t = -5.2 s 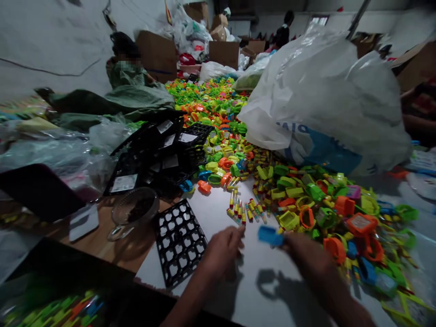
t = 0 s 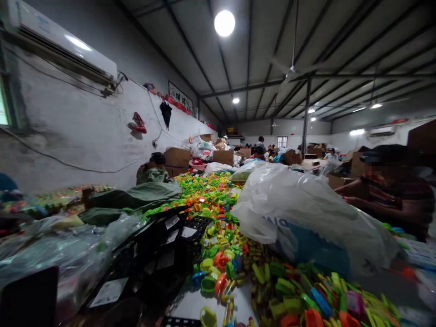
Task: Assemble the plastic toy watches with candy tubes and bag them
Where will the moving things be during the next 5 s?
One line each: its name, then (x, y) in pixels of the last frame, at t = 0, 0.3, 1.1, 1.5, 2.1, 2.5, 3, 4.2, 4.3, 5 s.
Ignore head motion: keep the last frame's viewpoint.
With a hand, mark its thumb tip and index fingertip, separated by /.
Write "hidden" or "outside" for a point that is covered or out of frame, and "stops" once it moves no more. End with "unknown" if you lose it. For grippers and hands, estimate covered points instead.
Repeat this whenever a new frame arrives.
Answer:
yellow toy watch: (208, 317) (208, 317) (208, 317) (208, 317) (208, 317) (208, 317) (208, 317) (217, 326) (217, 326) outside
black perforated plastic tray: (181, 322) outside outside stops
right hand: (215, 306)/(216, 290) outside outside outside outside outside outside outside outside outside

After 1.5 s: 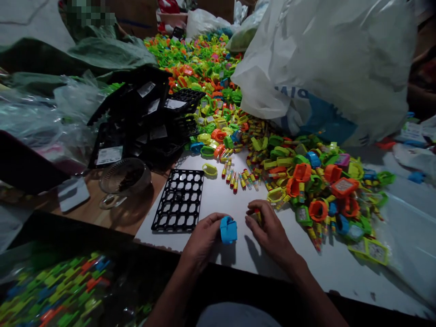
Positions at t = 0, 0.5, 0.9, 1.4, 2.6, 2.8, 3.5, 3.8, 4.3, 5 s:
blue toy watch: (228, 230) (226, 219) (227, 224) (228, 227) (329, 193) stops
yellow toy watch: (210, 170) (210, 170) (210, 170) (210, 170) (210, 172) (211, 172) (224, 219) (227, 223) (226, 233) (321, 158)
yellow candy tube with red cap: (256, 217) (247, 222) (241, 222) (238, 225) hidden hidden hidden hidden hidden hidden
yellow candy tube with red cap: hidden hidden hidden hidden hidden hidden (237, 219) (236, 221) (233, 233) hidden
left hand: (231, 219)/(233, 220) (228, 214)/(230, 212) (228, 218)/(231, 220) (228, 221)/(232, 224) (208, 170)/(214, 166) (209, 169)/(212, 169) (226, 212)/(230, 210) (228, 218)/(232, 219) (227, 223)/(229, 233) (207, 149)/(210, 147)
right hand: (248, 219)/(248, 211) (244, 225)/(240, 215) (243, 229)/(237, 217) (244, 231)/(233, 220) (233, 184)/(226, 175) (227, 185)/(224, 184) (238, 224)/(232, 217) (240, 228)/(233, 218) (237, 237)/(230, 227) (313, 183)/(314, 167)

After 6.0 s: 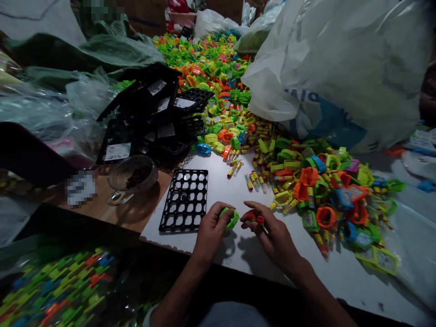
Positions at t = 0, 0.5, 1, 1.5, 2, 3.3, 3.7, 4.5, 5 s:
green toy watch: (230, 218) (235, 221) (235, 226) (235, 237) (316, 180) (323, 178) stops
blue toy watch: (204, 149) (204, 149) (204, 149) (204, 149) (201, 146) (236, 218) (239, 222) (289, 194) hidden
yellow candy tube with red cap: (250, 216) (246, 217) (242, 224) (240, 232) hidden hidden hidden hidden hidden
yellow candy tube with red cap: (260, 219) (256, 220) (249, 229) (244, 240) hidden (253, 212) (248, 217) (304, 201) hidden
left hand: (233, 209)/(234, 212) (238, 214)/(239, 219) (237, 216)/(235, 229) (238, 222)/(231, 234) (216, 156)/(218, 156) (233, 214)/(236, 219) (233, 219)/(237, 225) (233, 183)/(232, 183) (226, 152)/(221, 149)
right hand: (250, 223)/(245, 208) (251, 223)/(245, 213) (250, 226)/(241, 221) (248, 238)/(240, 236) (320, 198)/(321, 181) (254, 220)/(248, 209) (251, 223)/(244, 219) (301, 206)/(299, 195) (255, 182)/(251, 167)

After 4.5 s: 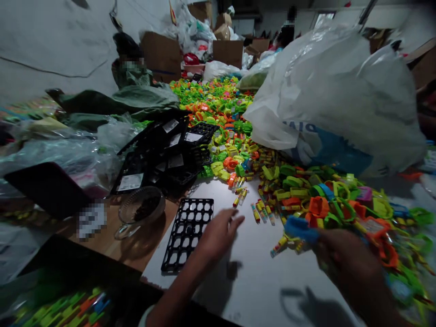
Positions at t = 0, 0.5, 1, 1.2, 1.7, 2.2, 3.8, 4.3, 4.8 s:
blue toy watch: (301, 230) hidden hidden hidden (275, 217) stops
yellow toy watch: hidden hidden (237, 212) (236, 211) (238, 220) (244, 243) hidden hidden hidden
yellow candy tube with red cap: hidden hidden hidden (249, 202) (244, 214) (259, 245) hidden hidden hidden
left hand: (241, 217)/(239, 215) (233, 180)/(228, 177) (227, 216)/(230, 204) (227, 218)/(230, 208) (231, 233)/(232, 222) (243, 242)/(246, 240) unknown
right hand: (316, 246)/(313, 232) (263, 214)/(259, 198) (249, 209)/(250, 210) (255, 205)/(253, 203) (245, 224)/(240, 220) (261, 253)/(255, 249) unknown

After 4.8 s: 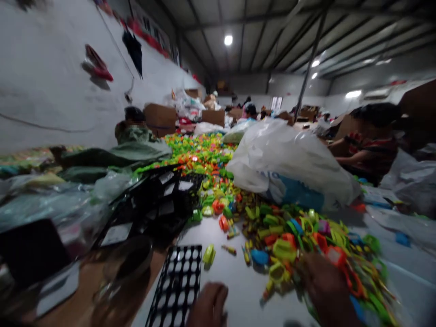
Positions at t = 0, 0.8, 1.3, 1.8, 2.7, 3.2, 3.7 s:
yellow toy watch: (209, 254) (216, 255) (228, 290) (226, 304) outside (302, 244) (304, 226)
yellow candy tube with red cap: (230, 250) (239, 256) (240, 292) (242, 299) (242, 322) hidden hidden
left hand: (223, 290)/(226, 294) (216, 267)/(217, 263) (228, 287)/(230, 277) (227, 293)/(229, 294) (233, 311)/outside (230, 233)/(228, 230) (221, 226)/(219, 218)
right hand: (299, 264)/(297, 252) (242, 256)/(241, 258) (239, 295)/(235, 301) (246, 306)/(237, 298) outside (300, 250)/(301, 237) (226, 228)/(229, 225)

